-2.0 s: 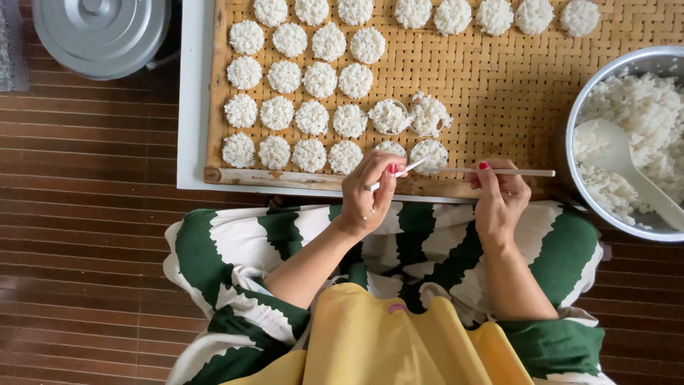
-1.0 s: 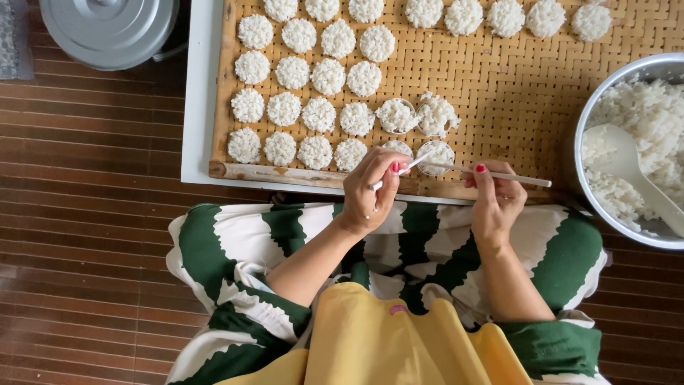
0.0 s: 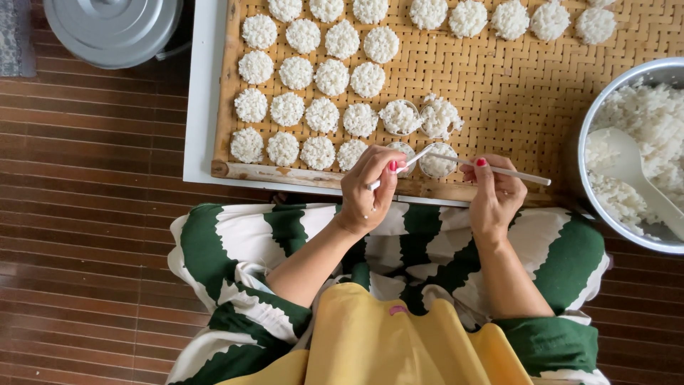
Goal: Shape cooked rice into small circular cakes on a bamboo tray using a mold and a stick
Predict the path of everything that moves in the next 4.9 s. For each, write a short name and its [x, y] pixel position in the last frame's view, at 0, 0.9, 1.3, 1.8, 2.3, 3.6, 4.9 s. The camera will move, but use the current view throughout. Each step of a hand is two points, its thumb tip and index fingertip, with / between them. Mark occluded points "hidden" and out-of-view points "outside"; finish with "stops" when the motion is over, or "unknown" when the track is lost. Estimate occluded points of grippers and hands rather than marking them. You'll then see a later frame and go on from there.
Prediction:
white stick: [402, 168] [401, 171] [402, 173] [404, 172] [403, 172] [405, 173] [338, 128]
white stick: [489, 168] [500, 172] [503, 177] [500, 178] [507, 174] [505, 171] [415, 139]
left hand: [393, 163]/[408, 157] [394, 165]/[407, 162] [394, 166]/[408, 164] [396, 166]/[410, 163] [397, 166]/[410, 164] [399, 167]/[411, 165] [331, 125]/[343, 116]
right hand: [482, 158]/[471, 163] [497, 164]/[485, 170] [497, 168]/[485, 173] [495, 167]/[483, 173] [501, 163]/[489, 169] [499, 161]/[488, 164] [403, 130]/[396, 133]

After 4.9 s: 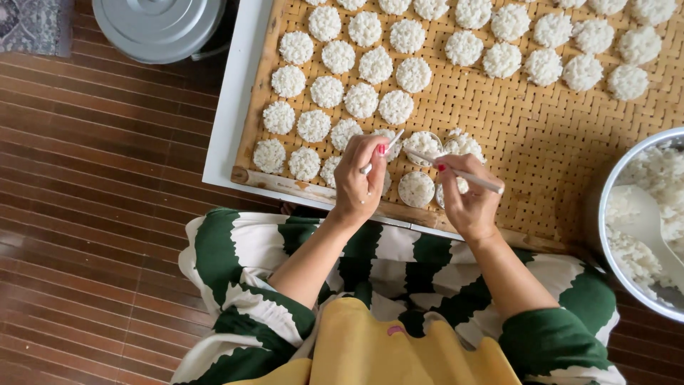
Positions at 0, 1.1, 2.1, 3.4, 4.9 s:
white stick: [385, 151] [391, 155] [399, 160] [397, 168] [390, 159]
white stick: [454, 171] [485, 156] [487, 156] [501, 161] [472, 162]
left hand: [378, 147]/[391, 140] [388, 157]/[400, 151] [397, 156]/[409, 153] [395, 162]/[406, 158] [383, 156]/[395, 152]
right hand: [444, 160]/[436, 162] [479, 144]/[465, 145] [482, 145]/[469, 148] [498, 150]/[485, 156] [463, 152]/[453, 158]

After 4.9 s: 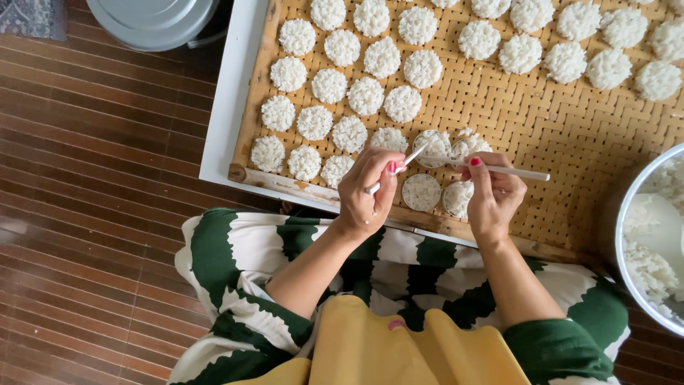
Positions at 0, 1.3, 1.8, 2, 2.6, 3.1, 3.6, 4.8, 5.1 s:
white stick: [400, 166] [403, 167] [405, 167] [403, 167] [398, 162] [398, 162] [398, 164] [416, 178] [416, 177]
white stick: [486, 168] [504, 165] [496, 164] [498, 164] [486, 160] [484, 162] [490, 162] [520, 168] [515, 170]
left hand: [392, 162]/[405, 158] [397, 164]/[410, 160] [401, 165]/[414, 161] [400, 164]/[411, 160] [391, 160]/[404, 156] [391, 159]/[405, 155] [392, 160]/[405, 156] [414, 176]/[427, 173] [414, 174]/[429, 170]
right hand: [477, 157]/[466, 163] [501, 153]/[487, 155] [491, 152]/[478, 156] [494, 151]/[480, 154] [478, 148]/[468, 152] [477, 152]/[464, 154] [483, 151]/[471, 155] [515, 155]/[498, 161] [509, 157]/[493, 164]

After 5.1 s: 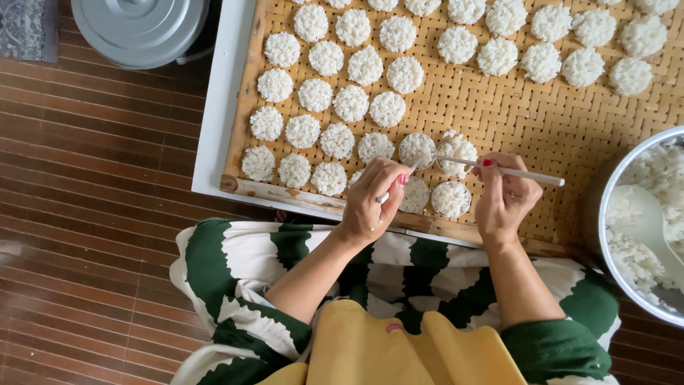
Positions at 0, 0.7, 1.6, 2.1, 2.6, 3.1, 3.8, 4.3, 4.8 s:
white stick: [402, 180] [400, 178] [397, 177] [420, 161] [424, 154] [427, 146] [425, 169] [425, 144] [427, 168]
white stick: [498, 169] [486, 170] [522, 159] [527, 163] [522, 153] [514, 148] [523, 164] [512, 144] [518, 166]
left hand: [399, 176]/[413, 172] [400, 173]/[412, 170] [395, 174]/[407, 169] [410, 156]/[421, 150] [418, 145]/[428, 141] [419, 139]/[430, 134] [420, 158]/[431, 154] [419, 134]/[428, 131] [421, 156]/[432, 153]
right hand: [491, 157]/[477, 165] [481, 157]/[466, 163] [518, 145]/[505, 148] [525, 153]/[509, 157] [520, 143]/[508, 146] [512, 141]/[499, 143] [523, 155]/[510, 155] [510, 134]/[500, 135] [513, 158]/[503, 159]

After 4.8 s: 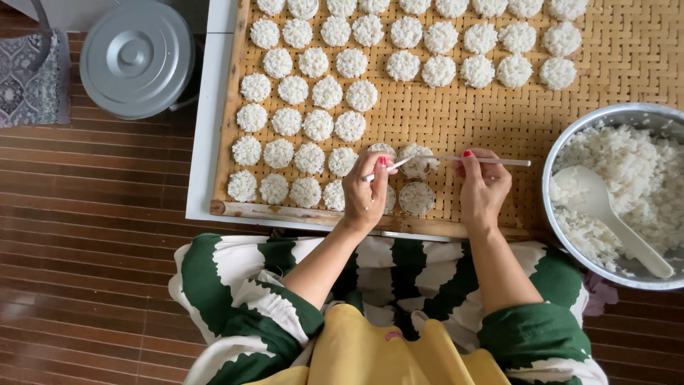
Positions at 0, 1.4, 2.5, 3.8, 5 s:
white stick: [389, 168] [405, 179] [397, 182] [392, 184] [379, 188]
white stick: [474, 159] [481, 184] [479, 180] [484, 176] [468, 178]
left hand: [382, 158]/[392, 154] [400, 172]/[409, 169] [392, 176]/[403, 172] [389, 179]/[398, 177] [373, 185]/[383, 181]
right hand: [469, 153]/[461, 156] [479, 174]/[467, 175] [476, 169]/[462, 174] [485, 168]/[474, 169] [466, 169]/[456, 173]

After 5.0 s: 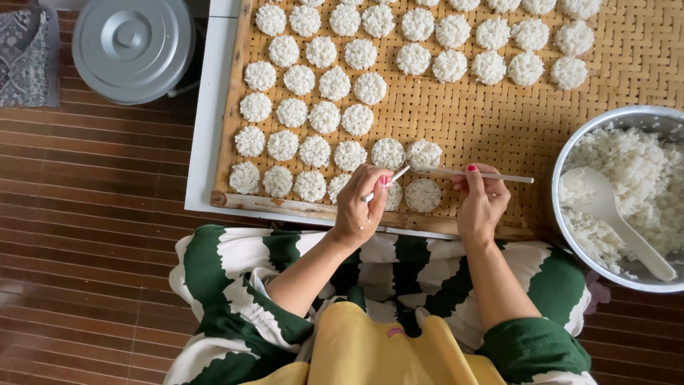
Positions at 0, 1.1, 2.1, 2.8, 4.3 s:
white stick: [389, 182] [394, 167] [397, 169] [407, 178] [403, 170]
white stick: [477, 174] [476, 171] [492, 173] [497, 175] [479, 174]
left hand: [383, 179]/[393, 176] [390, 167]/[401, 160] [392, 170]/[401, 162] [404, 182]/[413, 174] [403, 172]/[411, 163]
right hand: [475, 165]/[465, 169] [472, 162]/[465, 165] [493, 162]/[481, 165] [494, 164]/[482, 166] [475, 163]/[463, 165]

